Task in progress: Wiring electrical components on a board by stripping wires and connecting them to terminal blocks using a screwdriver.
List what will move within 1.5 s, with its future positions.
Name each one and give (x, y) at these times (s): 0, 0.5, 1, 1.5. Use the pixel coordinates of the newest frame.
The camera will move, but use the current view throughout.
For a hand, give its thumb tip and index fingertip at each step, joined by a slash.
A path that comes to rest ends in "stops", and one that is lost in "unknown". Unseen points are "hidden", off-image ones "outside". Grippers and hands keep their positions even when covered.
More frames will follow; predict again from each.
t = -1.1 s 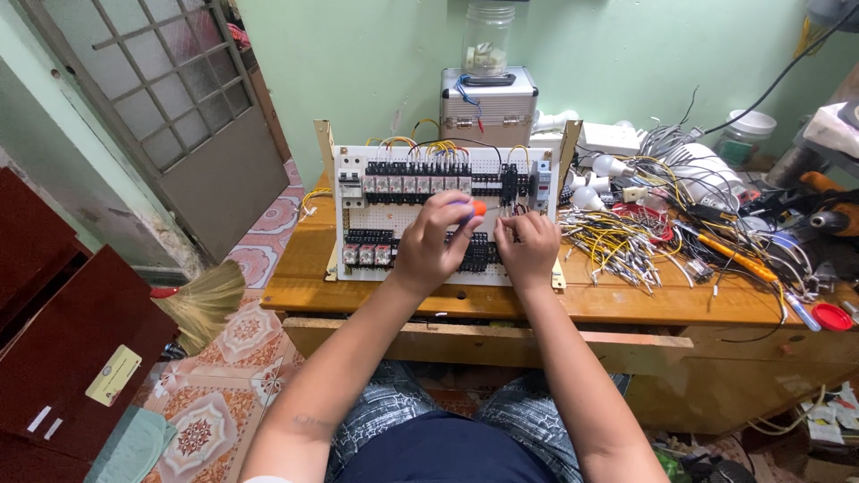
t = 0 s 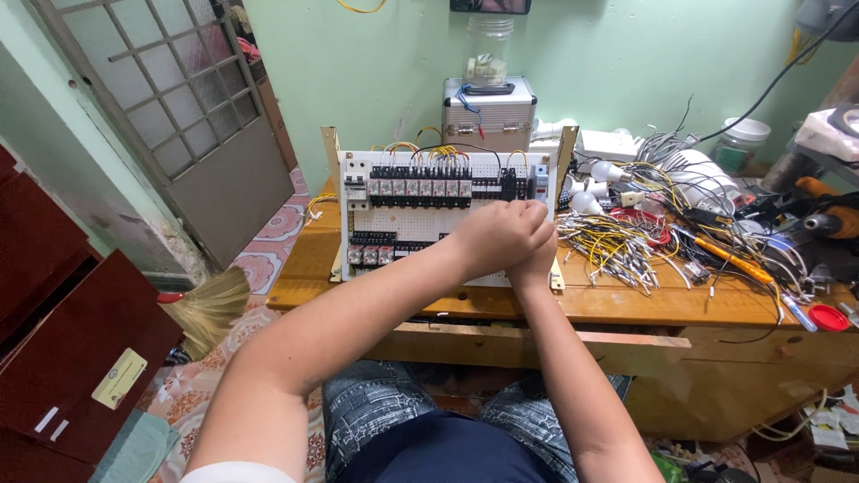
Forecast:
left hand: (535, 223)/(533, 226) (517, 210)/(521, 202) (520, 213)/(533, 195) (483, 231)/(495, 198)

